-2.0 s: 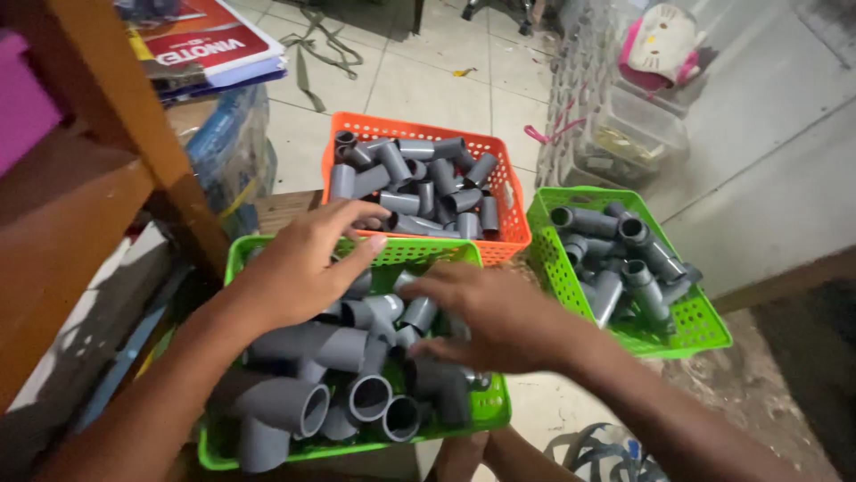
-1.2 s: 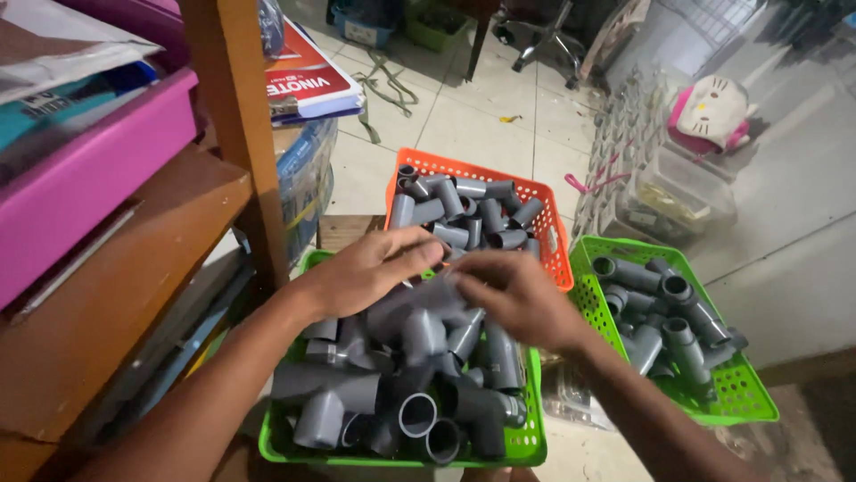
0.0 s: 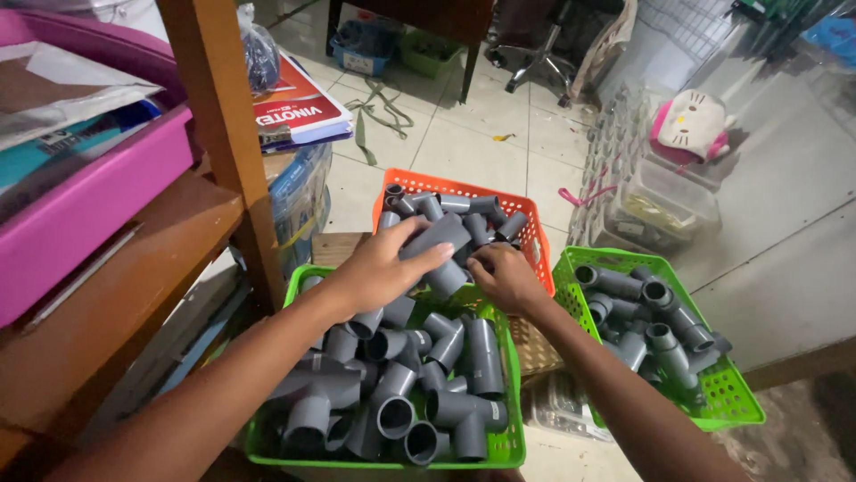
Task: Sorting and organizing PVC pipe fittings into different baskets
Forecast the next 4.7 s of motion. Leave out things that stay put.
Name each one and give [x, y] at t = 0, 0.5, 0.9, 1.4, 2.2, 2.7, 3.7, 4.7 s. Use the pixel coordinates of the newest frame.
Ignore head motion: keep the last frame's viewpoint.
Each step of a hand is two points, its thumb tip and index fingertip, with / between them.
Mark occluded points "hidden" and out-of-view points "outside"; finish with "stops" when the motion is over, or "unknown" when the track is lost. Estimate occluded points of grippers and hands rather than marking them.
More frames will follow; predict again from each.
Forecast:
gray PVC tee fitting: [436, 250] [434, 262] [423, 260] [418, 252] [419, 269] [412, 273] [403, 275] [375, 248]
short gray PVC pipe: hidden hidden hidden [481, 266] [457, 222] [438, 235] [410, 225] [360, 199]
short gray PVC pipe: hidden hidden hidden hidden hidden hidden [473, 221] [430, 244]
left hand: [448, 249]/[439, 238] [445, 257]/[434, 252] [431, 254]/[426, 249] [429, 241]/[427, 240] [428, 267]/[436, 234] [432, 256]/[436, 230] [407, 234]/[409, 215] [357, 201]/[353, 197]
right hand: [466, 262]/[467, 260] [471, 260]/[474, 252] [479, 260]/[487, 250] [476, 265]/[481, 261] [488, 210]/[484, 217] [451, 233]/[457, 229] [472, 232]/[485, 213] [458, 235]/[434, 227]

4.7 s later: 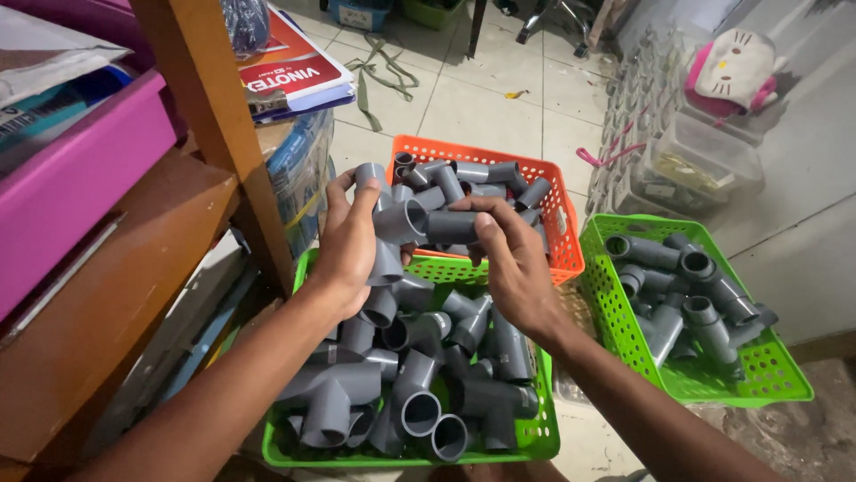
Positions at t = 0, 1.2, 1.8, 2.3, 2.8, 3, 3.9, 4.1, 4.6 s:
gray PVC tee fitting: [389, 230] [396, 233] [404, 242] [410, 231] [441, 233] [430, 234] [421, 214] stops
short gray PVC pipe: [370, 177] [377, 176] [397, 184] [371, 190] [391, 222] hidden hidden hidden hidden
short gray PVC pipe: [452, 226] [476, 226] [458, 252] [453, 192] [449, 174] [423, 191] [389, 165] stops
short gray PVC pipe: hidden hidden hidden hidden hidden hidden [522, 221] [517, 208] [497, 187]
left hand: [367, 179]/[361, 174] [371, 184]/[363, 177] [401, 198]/[388, 176] [390, 191]/[363, 200] [424, 203]/[401, 149] [450, 239]/[441, 171] [418, 202]/[383, 162] [426, 204]/[395, 167] [427, 203]/[399, 170]
right hand: [485, 216]/[456, 207] [466, 214]/[461, 198] [444, 248]/[446, 224] [383, 295]/[468, 179] [462, 262]/[456, 144] [451, 258]/[432, 158] [512, 238]/[519, 207] [507, 223]/[525, 198] [538, 183]/[516, 171]

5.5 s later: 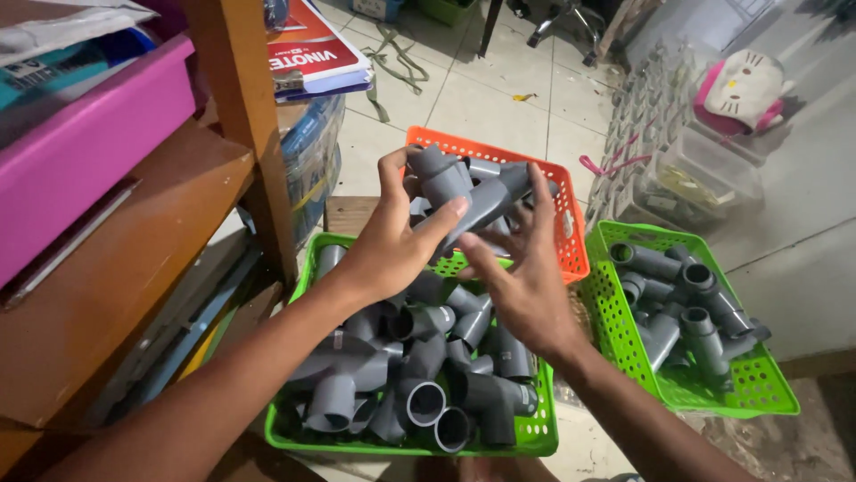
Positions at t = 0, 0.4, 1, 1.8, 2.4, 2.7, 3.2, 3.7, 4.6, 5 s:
gray PVC tee fitting: [463, 204] [488, 234] [732, 214] [722, 353] stops
gray PVC tee fitting: [512, 351] [512, 351] [512, 351] [512, 351] [512, 351] [519, 347] [531, 340] [531, 311] [436, 205] [422, 196]
short gray PVC pipe: [428, 162] [472, 193] [715, 190] [699, 319] [687, 329] stops
short gray PVC pipe: [514, 179] [514, 222] [757, 187] [755, 331] stops
left hand: [458, 206]/[424, 159] [469, 216]/[473, 172] [458, 198]/[482, 162] [477, 250]/[481, 209] [471, 277]/[479, 257] [474, 273]/[481, 252] [471, 270]/[482, 252] [487, 270]/[488, 242] [438, 186]/[432, 180] [415, 165]/[420, 174]
right hand: [464, 240]/[537, 164] [485, 212]/[521, 201] [695, 212]/[760, 174] [676, 353]/[770, 320] [505, 364]/[504, 321] [499, 335]/[512, 310] [506, 344]/[524, 300] [518, 308]/[536, 277] [511, 149]/[514, 145] [478, 228]/[493, 203]

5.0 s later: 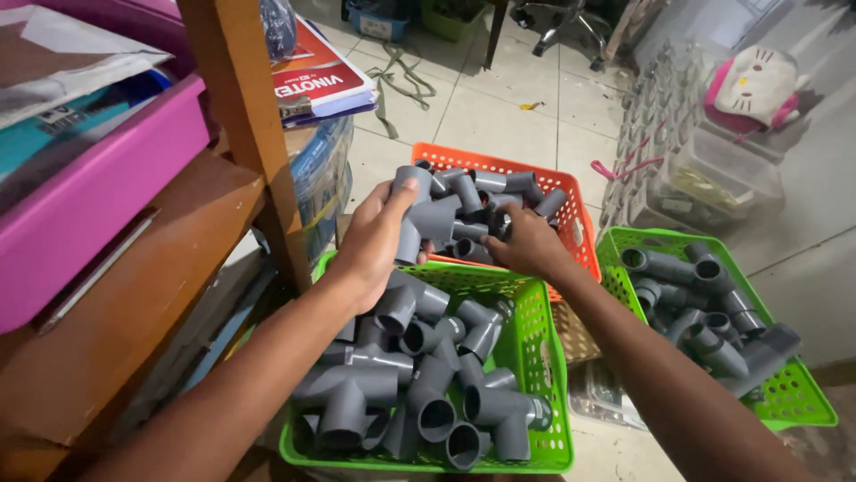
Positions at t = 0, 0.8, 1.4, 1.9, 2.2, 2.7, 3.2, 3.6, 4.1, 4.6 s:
gray PVC tee fitting: [419, 216] [428, 248] [417, 281] [404, 237] [432, 243] [442, 240] [435, 216] [454, 256] [426, 185] [420, 183]
short gray PVC pipe: [500, 225] [498, 163] [446, 210] [387, 193] [406, 193] [438, 180] [397, 171] [444, 196] [367, 163] [369, 167]
left hand: [414, 184]/[422, 192] [463, 220]/[458, 199] [454, 229]/[444, 197] [409, 193]/[387, 191] [438, 219]/[400, 192] [457, 218]/[430, 188] [435, 194]/[398, 179] [462, 233]/[438, 196] [414, 168]/[380, 164] [393, 154]/[383, 162]
right hand: [485, 241]/[500, 215] [528, 153]/[525, 130] [462, 193]/[438, 185] [496, 244]/[506, 229] [495, 239]/[516, 222] [496, 247]/[519, 229] [517, 179]/[524, 151] [488, 182]/[475, 188] [428, 213]/[442, 163] [441, 210]/[448, 181]

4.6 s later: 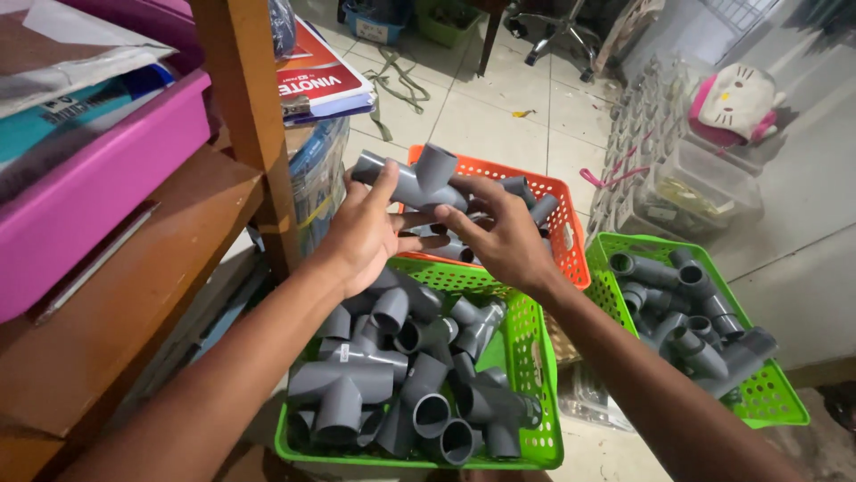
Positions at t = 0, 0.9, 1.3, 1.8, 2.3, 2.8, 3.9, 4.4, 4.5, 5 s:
gray PVC tee fitting: [427, 183] [412, 208] [420, 213] [425, 224] [423, 223] [432, 211] [421, 190] [427, 199] [429, 201] [433, 205]
short gray PVC pipe: [370, 167] [365, 168] [378, 167] [402, 165] [401, 164] [386, 168] hidden hidden hidden hidden
short gray PVC pipe: hidden hidden [484, 178] [483, 193] [478, 212] [470, 177] [389, 142] [398, 151] [400, 152] [404, 156]
left hand: [396, 156]/[384, 163] [389, 167]/[378, 182] [407, 174]/[395, 182] [417, 178]/[417, 187] [423, 182]/[408, 184] [417, 178]/[403, 179] [415, 173]/[384, 133] [423, 186]/[398, 143] [424, 188]/[400, 145] [428, 191]/[402, 150]
right hand: [440, 211]/[446, 183] [432, 252]/[438, 238] [495, 169]/[478, 150] [504, 169]/[483, 178] [497, 185]/[476, 192] [416, 250]/[484, 164] [470, 229]/[471, 223] [485, 248]/[479, 240] [489, 250]/[481, 246] [490, 266]/[489, 249]

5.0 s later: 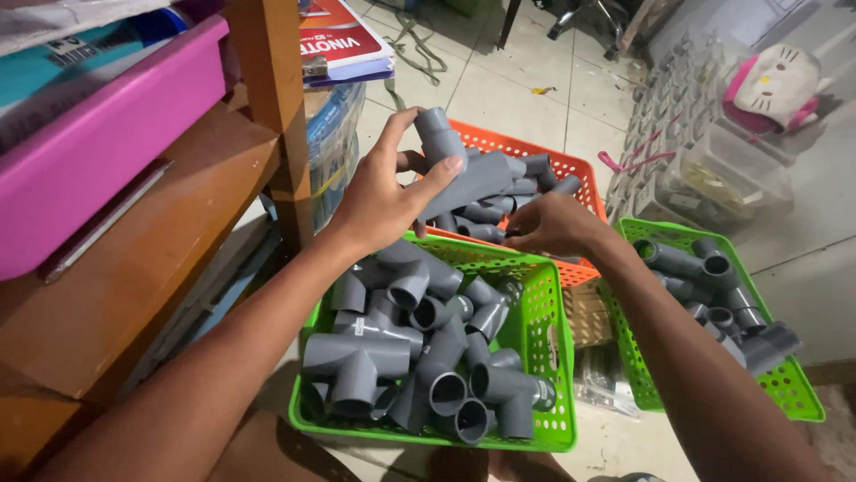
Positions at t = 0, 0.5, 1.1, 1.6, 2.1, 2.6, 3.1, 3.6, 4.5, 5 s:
gray PVC tee fitting: [459, 177] [481, 182] [498, 195] [515, 220] [520, 231] [565, 249] [562, 260] [781, 324] [712, 326] [712, 326]
short gray PVC pipe: [431, 122] [451, 121] [474, 123] [494, 156] [502, 170] [553, 207] [565, 217] [753, 276] [673, 323] [673, 323]
short gray PVC pipe: [519, 234] [555, 139] [573, 182] [581, 219] [583, 229] [609, 243] [597, 255] [847, 286] [709, 276] [709, 276]
left hand: [456, 161]/[428, 116] [470, 166]/[443, 112] [488, 180]/[463, 120] [502, 203]/[476, 141] [516, 217]/[488, 154] [550, 242]/[535, 177] [595, 288]/[574, 182] [497, 191]/[478, 137] [450, 253]/[447, 236] [442, 262]/[439, 234]
right hand: [507, 246]/[506, 228] [594, 130]/[570, 112] [606, 177]/[590, 134] [598, 226]/[595, 179] [561, 243]/[586, 193] [544, 237]/[562, 228] [568, 236]/[536, 229] [776, 277]/outside [490, 357]/[472, 292] [425, 423]/[419, 360]

